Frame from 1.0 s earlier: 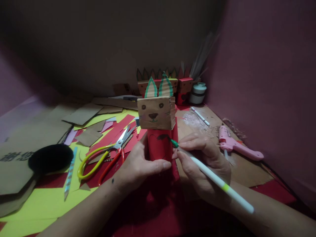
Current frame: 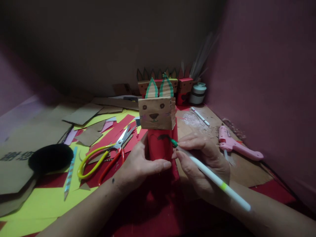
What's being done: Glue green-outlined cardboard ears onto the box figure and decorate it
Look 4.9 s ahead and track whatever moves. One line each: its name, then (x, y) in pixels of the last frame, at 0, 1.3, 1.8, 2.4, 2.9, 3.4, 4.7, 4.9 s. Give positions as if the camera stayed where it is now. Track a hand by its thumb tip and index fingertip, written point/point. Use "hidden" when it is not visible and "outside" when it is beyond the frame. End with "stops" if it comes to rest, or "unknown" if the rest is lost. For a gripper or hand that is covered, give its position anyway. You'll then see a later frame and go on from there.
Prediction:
white marker with green tip: (210, 174) (210, 174) (210, 175) (209, 178) (209, 177) (208, 179) (207, 179) (205, 180)
right hand: (179, 152)/(179, 152) (180, 154)/(180, 153) (179, 154)/(180, 154) (177, 157)/(177, 156) (177, 156)/(178, 155) (176, 158)/(176, 157) (176, 157)/(175, 158) (175, 162)/(170, 162)

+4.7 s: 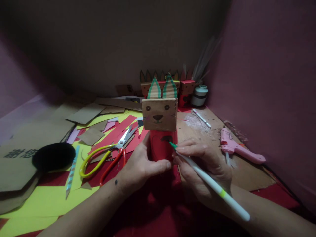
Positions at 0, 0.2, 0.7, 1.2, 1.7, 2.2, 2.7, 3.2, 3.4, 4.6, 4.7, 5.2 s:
right hand: (178, 157)/(177, 158) (177, 163)/(173, 162) (179, 160)/(177, 159) (180, 165)/(174, 164) (176, 162)/(170, 161) (178, 162)/(171, 163) (177, 160)/(172, 159) (182, 160)/(177, 155) (180, 162)/(178, 160) (179, 158)/(176, 158) (180, 156)/(178, 154) (178, 158)/(176, 155)

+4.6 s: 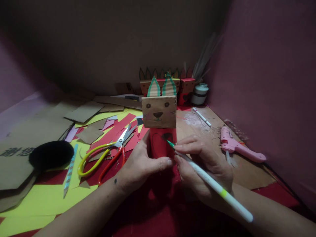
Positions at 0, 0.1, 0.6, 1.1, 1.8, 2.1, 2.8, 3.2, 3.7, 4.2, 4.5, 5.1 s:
white marker with green tip: (210, 180) (213, 178) (209, 180) (206, 180) (208, 178) (211, 178) (212, 178) (214, 180) (217, 179) (218, 179) (217, 177) (222, 155)
right hand: (179, 156)/(176, 156) (180, 154)/(178, 152) (178, 156)/(176, 152) (176, 158)/(175, 156) (177, 155)/(176, 153) (179, 155)/(178, 152) (179, 156)/(177, 155) (181, 156)/(178, 154) (183, 155)/(180, 155) (183, 154)/(180, 155) (181, 152)/(180, 151) (181, 145)/(184, 141)

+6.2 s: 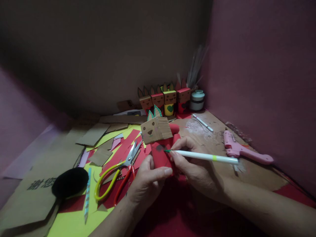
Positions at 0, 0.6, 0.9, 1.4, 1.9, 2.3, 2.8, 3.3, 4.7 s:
red box figure with cardboard head and green-outlined ears: (158, 138) (160, 139) (160, 140) (161, 141) stops
white marker with green tip: (201, 156) (204, 159) (204, 161) (207, 162) (205, 162) (205, 163) (207, 166) (207, 168) (210, 168)
left hand: (175, 170)/(172, 152) (176, 171)/(170, 165) (179, 173)/(171, 167) (180, 173)/(173, 163) (180, 174)/(175, 160) stops
right hand: (171, 152)/(173, 155) (173, 153)/(174, 154) (172, 158)/(175, 160) (175, 158)/(178, 162) (175, 160)/(178, 165) (174, 157)/(175, 159) (174, 161)/(176, 162) (173, 163)/(174, 163) (175, 162)/(177, 161)

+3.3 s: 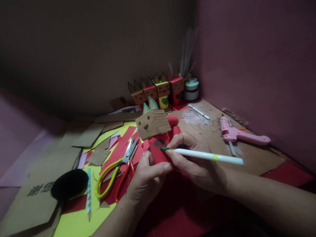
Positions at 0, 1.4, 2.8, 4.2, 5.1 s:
white marker with green tip: (201, 155) (205, 154) (208, 154) (208, 159) (211, 154)

